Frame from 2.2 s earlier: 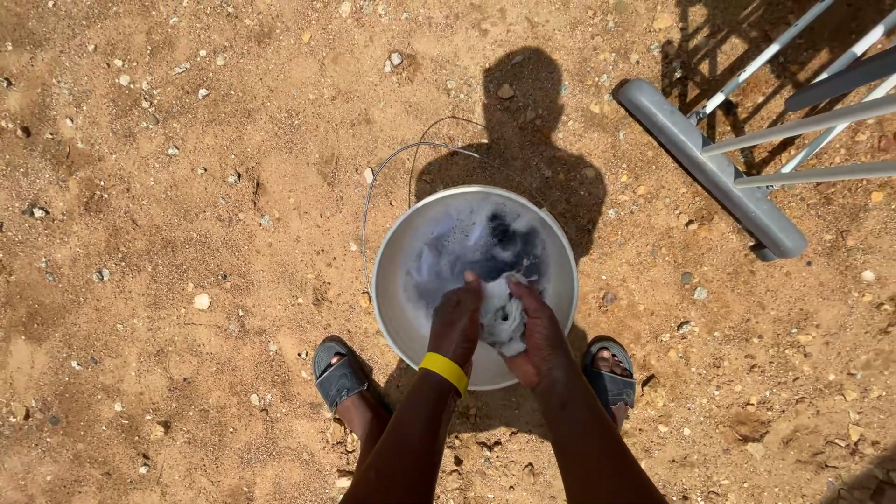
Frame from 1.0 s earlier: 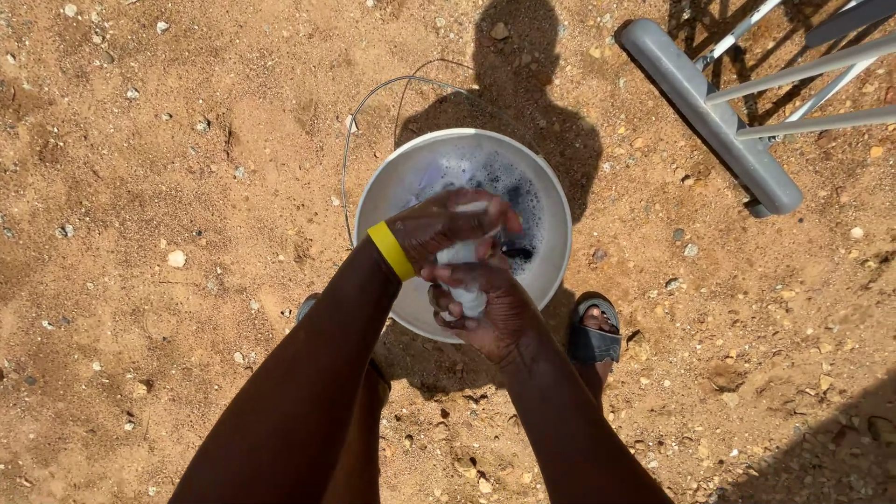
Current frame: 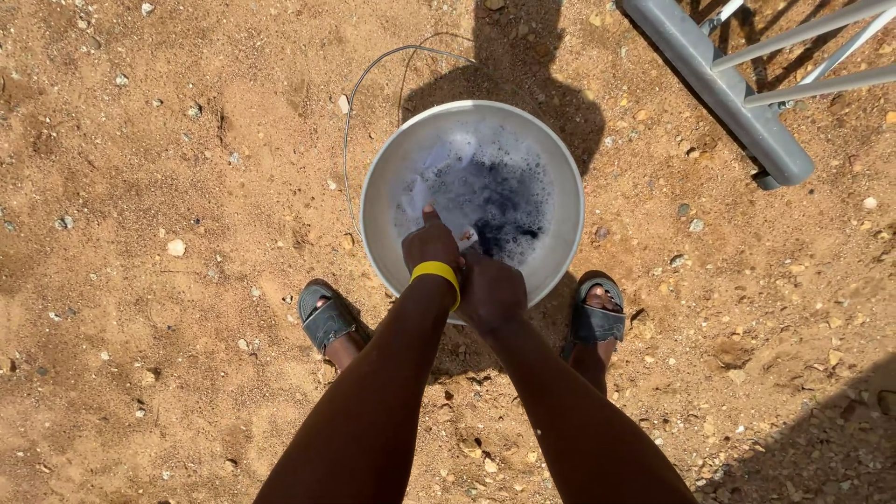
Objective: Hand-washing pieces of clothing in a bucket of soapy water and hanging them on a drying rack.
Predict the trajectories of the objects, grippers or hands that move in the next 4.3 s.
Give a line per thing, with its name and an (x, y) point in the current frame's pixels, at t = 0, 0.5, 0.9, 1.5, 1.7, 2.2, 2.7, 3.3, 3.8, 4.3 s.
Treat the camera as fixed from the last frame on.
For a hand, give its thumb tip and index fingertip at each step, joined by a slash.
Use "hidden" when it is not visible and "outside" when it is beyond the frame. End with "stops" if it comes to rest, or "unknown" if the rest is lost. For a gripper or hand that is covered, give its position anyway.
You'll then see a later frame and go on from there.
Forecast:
small white undershirt: (466, 241) (455, 278) (557, 425) hidden hidden hidden hidden hidden hidden hidden
left hand: (425, 203)/(458, 241) (405, 217)/(434, 232) (444, 416)/(439, 373) unknown
right hand: (443, 283)/(461, 269) (465, 299)/(475, 258) (747, 387)/(677, 312) unknown

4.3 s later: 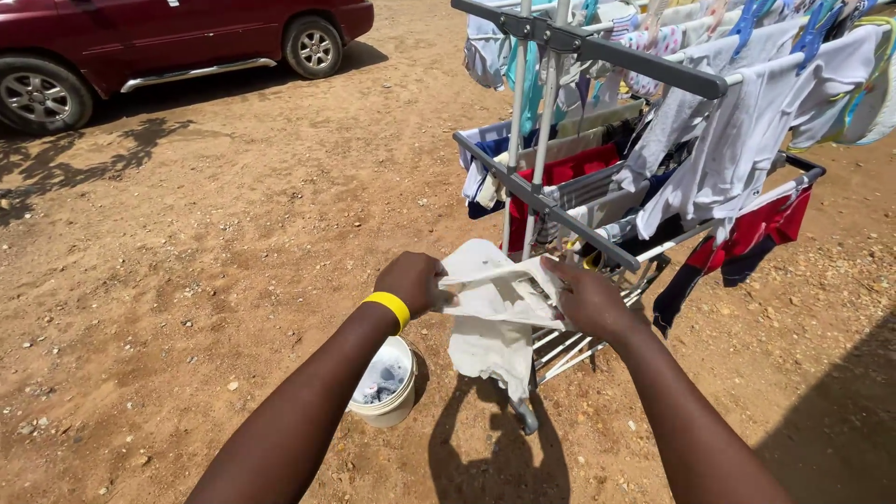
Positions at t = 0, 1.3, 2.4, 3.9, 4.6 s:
small white undershirt: (493, 311) (494, 312) (476, 315) (487, 321) (542, 258)
left hand: (464, 307)/(445, 275) (463, 227)/(465, 235) (503, 220)/(521, 243) (431, 275)/(436, 288) (412, 312)/(434, 316)
right hand: (563, 297)/(544, 262) (530, 256)/(533, 216) (472, 285)/(465, 277) (489, 280)/(482, 283) (623, 154)/(618, 134)

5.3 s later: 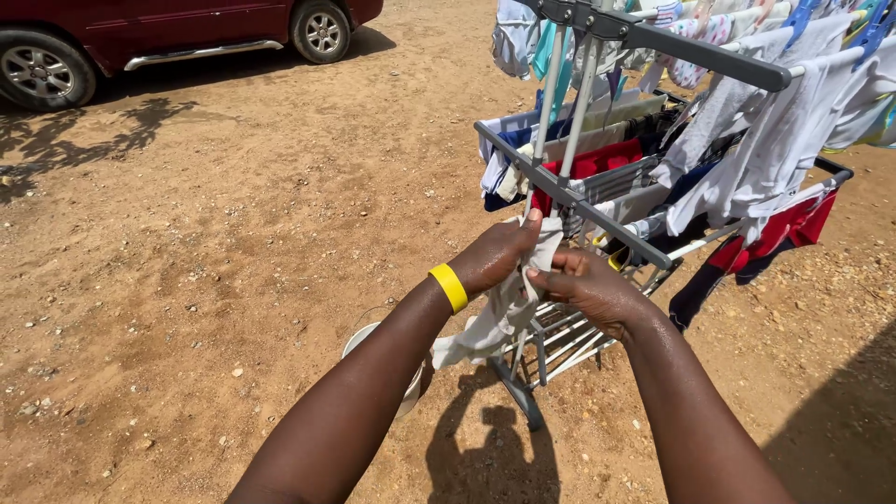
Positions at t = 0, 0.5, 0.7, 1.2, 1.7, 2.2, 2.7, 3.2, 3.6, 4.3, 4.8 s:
small white undershirt: (507, 301) (501, 321) (503, 320) (503, 295) (471, 320) (477, 309) (531, 364) (630, 386) (667, 370) (628, 379) (711, 347)
left hand: (538, 213)/(552, 250) (452, 259)/(450, 247) (456, 255)/(462, 223) (435, 241)/(427, 242) (420, 234)/(437, 251) (398, 225)/(410, 227) (473, 293)/(478, 265) (577, 323)/(585, 308) (587, 312)/(591, 308) (593, 302)/(600, 288) (665, 255)/(657, 253)
right hand: (532, 275)/(525, 274) (593, 210)/(589, 217) (605, 201)/(599, 214) (585, 218)/(578, 219) (540, 266)/(535, 269) (575, 272)/(569, 272) (632, 321)/(626, 300) (733, 349)/(724, 340) (763, 320)/(755, 316) (758, 370)/(746, 357) (843, 310)/(815, 299)

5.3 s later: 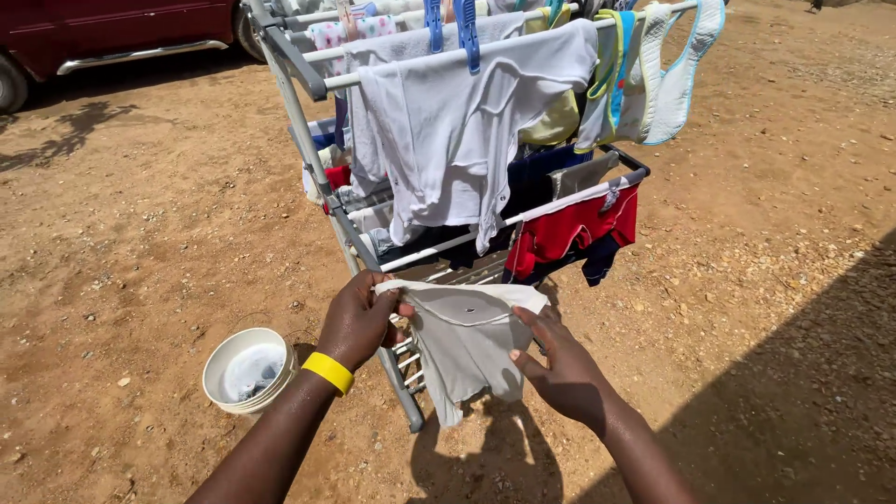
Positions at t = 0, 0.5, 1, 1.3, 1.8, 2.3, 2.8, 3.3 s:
small white undershirt: (468, 340) (465, 330) (460, 268) (453, 326) (474, 316) (471, 325) (473, 328) (469, 303)
left hand: (399, 288)/(402, 290) (416, 278)/(418, 278) (444, 282)/(432, 250) (452, 283)/(426, 273) (459, 283)/(436, 297) (429, 333)/(405, 330) (402, 307)/(402, 308) (407, 284)/(395, 281)
right hand: (511, 354)/(513, 305) (515, 321)/(525, 261) (483, 273)/(483, 243) (470, 284)/(454, 271) (477, 263)/(498, 255) (510, 306)/(514, 293) (516, 272)/(516, 266) (506, 253)/(509, 246)

